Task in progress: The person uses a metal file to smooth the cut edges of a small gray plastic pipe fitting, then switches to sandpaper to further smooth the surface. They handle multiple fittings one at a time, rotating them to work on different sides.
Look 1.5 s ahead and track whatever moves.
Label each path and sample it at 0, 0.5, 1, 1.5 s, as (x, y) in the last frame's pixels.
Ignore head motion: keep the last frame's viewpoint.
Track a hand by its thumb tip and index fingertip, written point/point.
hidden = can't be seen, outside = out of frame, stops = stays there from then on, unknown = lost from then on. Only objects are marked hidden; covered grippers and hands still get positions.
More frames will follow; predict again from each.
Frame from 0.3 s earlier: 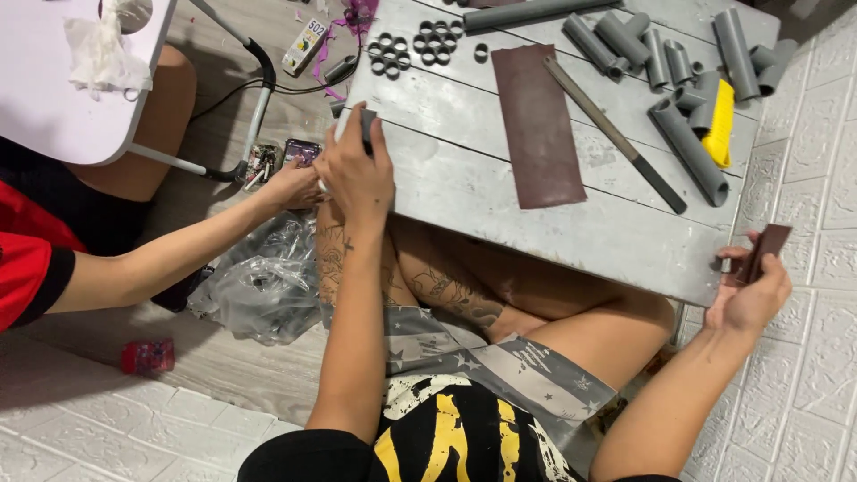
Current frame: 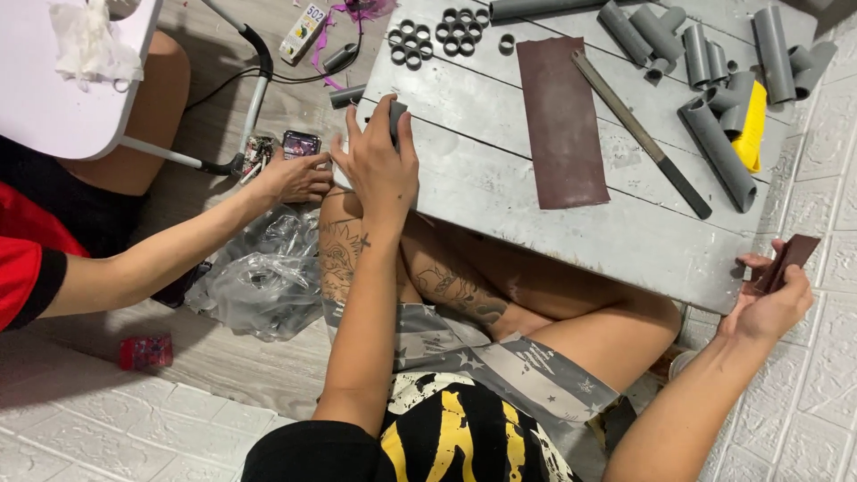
small gray pipe fitting: (398, 120) (529, 114) (589, 125) (626, 15)
folded brown sandpaper: (789, 262) (790, 262) (726, 167) (638, 28)
left hand: (410, 118)/(396, 96) (535, 123)/(538, 95) (587, 134)/(598, 105) (628, 33)/(622, 20)
right hand: (794, 272)/(781, 241) (796, 273)/(781, 241) (714, 184)/(757, 130) (635, 51)/outside

